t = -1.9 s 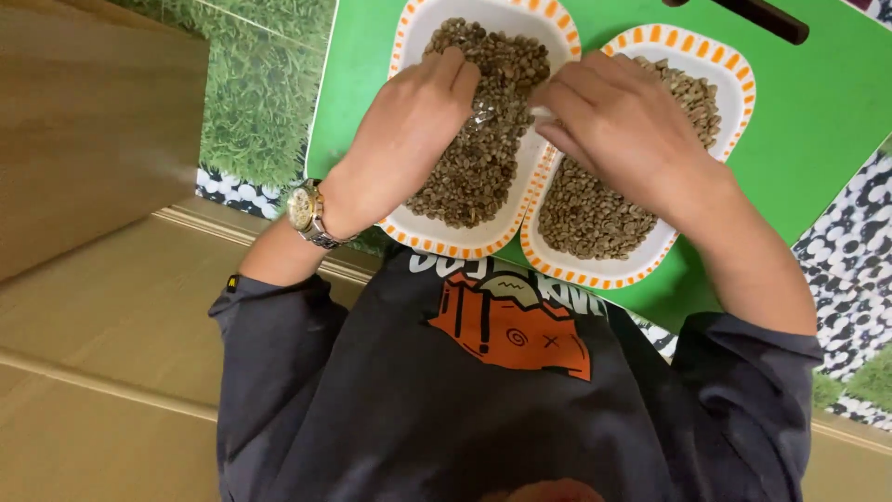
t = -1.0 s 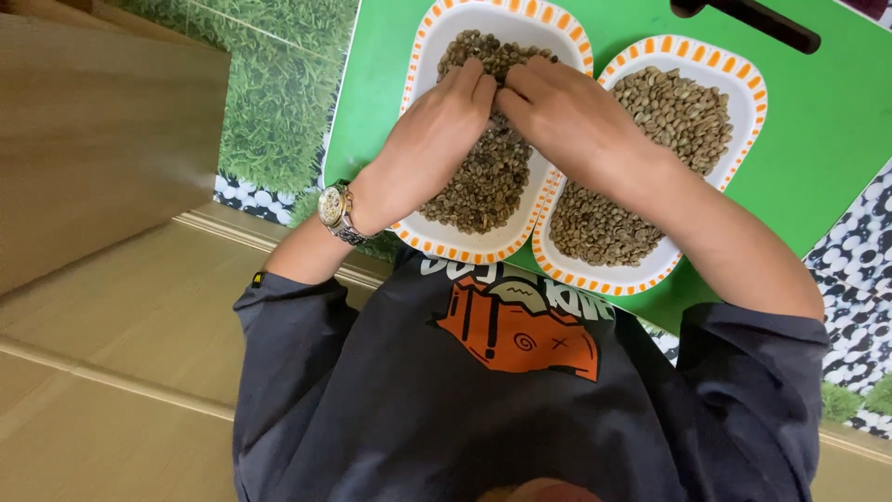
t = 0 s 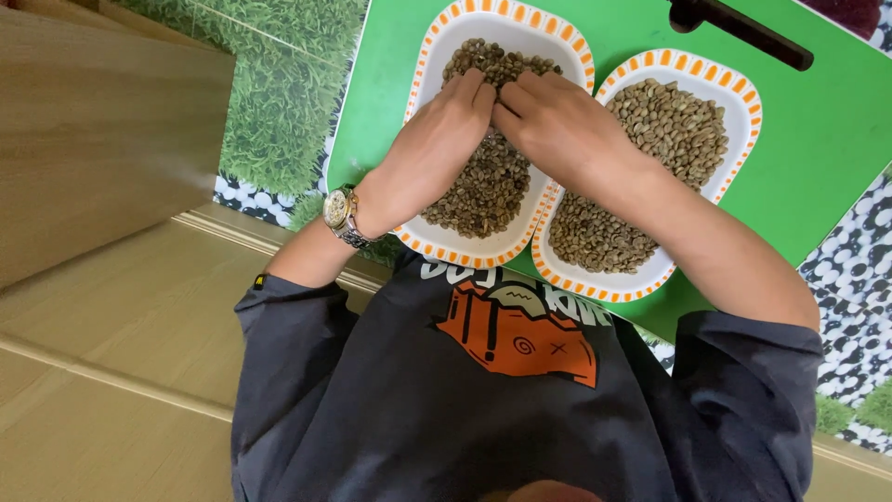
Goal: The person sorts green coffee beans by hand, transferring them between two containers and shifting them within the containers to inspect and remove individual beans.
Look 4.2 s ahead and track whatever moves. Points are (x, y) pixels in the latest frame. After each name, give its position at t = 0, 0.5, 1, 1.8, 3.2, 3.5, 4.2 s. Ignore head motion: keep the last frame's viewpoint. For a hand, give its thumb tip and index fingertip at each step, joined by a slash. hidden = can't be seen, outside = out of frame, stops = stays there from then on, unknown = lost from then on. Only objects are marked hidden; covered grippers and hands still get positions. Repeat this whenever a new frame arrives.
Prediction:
left hand: (464, 125)/(482, 109) (467, 122)/(484, 110) (496, 132)/(496, 124) (614, 148)/(613, 143) (575, 190)/(592, 181) (546, 222)/(560, 220) (569, 213)/(570, 219)
right hand: (523, 126)/(511, 114) (546, 133)/(517, 115) (569, 133)/(570, 117) (631, 178)/(633, 160) (607, 200)/(603, 186) (601, 205)/(591, 183) (587, 190)/(600, 202)

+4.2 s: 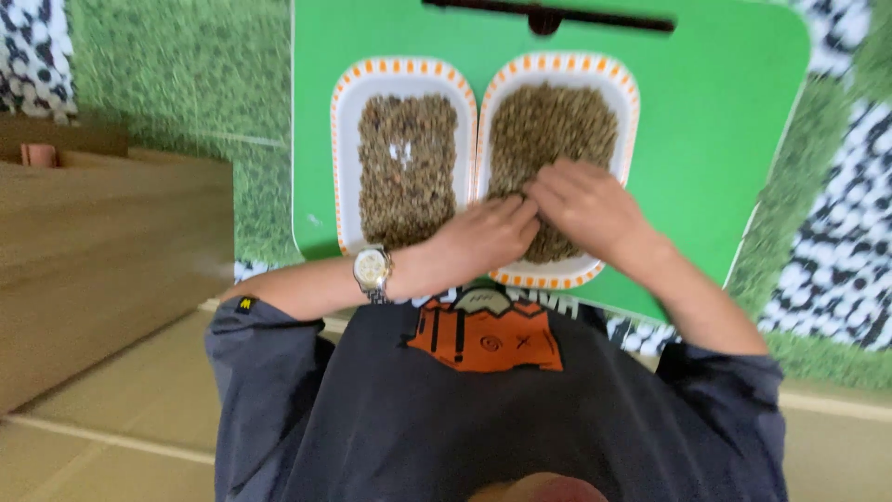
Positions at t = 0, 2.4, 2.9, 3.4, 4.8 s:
left hand: (517, 212)/(521, 217) (400, 140)/(393, 127) (402, 147)/(397, 129) (383, 168)/(393, 143) (386, 123)/(392, 106)

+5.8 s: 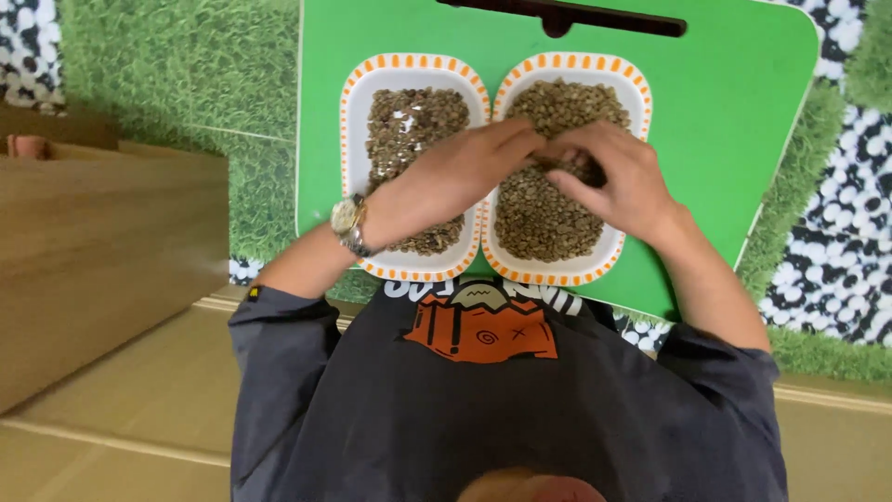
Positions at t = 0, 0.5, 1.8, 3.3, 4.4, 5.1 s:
left hand: (515, 155)/(532, 142) (563, 133)/(567, 131) (437, 122)/(439, 95) (443, 117)/(452, 106) (460, 121)/(456, 119) (447, 119)/(442, 109)
right hand: (553, 168)/(556, 148) (569, 143)/(576, 107) (575, 141)/(574, 130) (566, 139)/(567, 131) (574, 137)/(573, 134) (521, 104)/(521, 96)

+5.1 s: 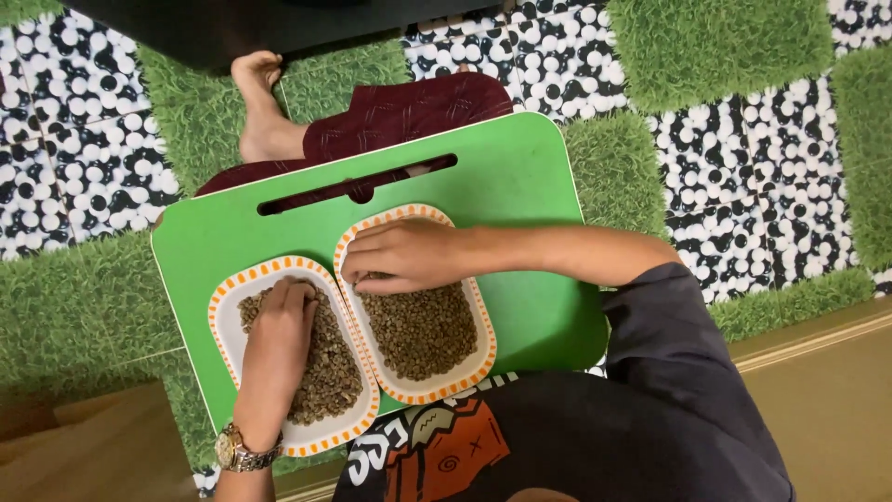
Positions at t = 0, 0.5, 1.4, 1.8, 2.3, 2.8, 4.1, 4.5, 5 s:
green lap table: (379, 286) (379, 286) (379, 286) (379, 286) (413, 278) (408, 267) (409, 261) (406, 257) (365, 300)
left hand: (315, 304)/(309, 296) (340, 300)/(339, 295) (434, 290)/(440, 289) (419, 287)/(419, 285) (200, 286)/(168, 259) (203, 270)/(167, 239) (297, 304)/(287, 291) (291, 301)/(288, 289) (282, 308)/(285, 289)
right hand: (359, 283)/(355, 277) (377, 283)/(377, 276) (408, 244)/(407, 240) (396, 242)/(390, 237) (485, 101)/(502, 87) (480, 109)/(503, 119) (464, 113)/(470, 111) (468, 108)/(483, 115) (434, 238)/(432, 226)

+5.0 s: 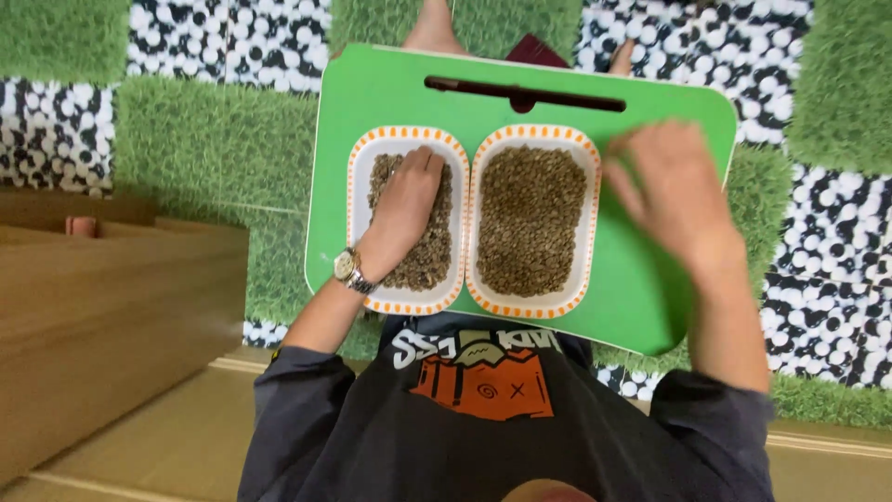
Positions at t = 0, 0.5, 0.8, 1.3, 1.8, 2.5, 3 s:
left hand: (425, 181)/(436, 164) (445, 221)/(461, 208) (504, 260)/(514, 252) (524, 263)/(529, 253) (519, 262)/(530, 243) (440, 245)/(434, 222) (427, 252)/(425, 226)
right hand: (612, 166)/(618, 152) (536, 248)/(538, 241) (507, 255)/(515, 251) (527, 253)/(530, 241) (532, 251)/(532, 241) (525, 260)/(528, 252) (522, 269)/(528, 257)

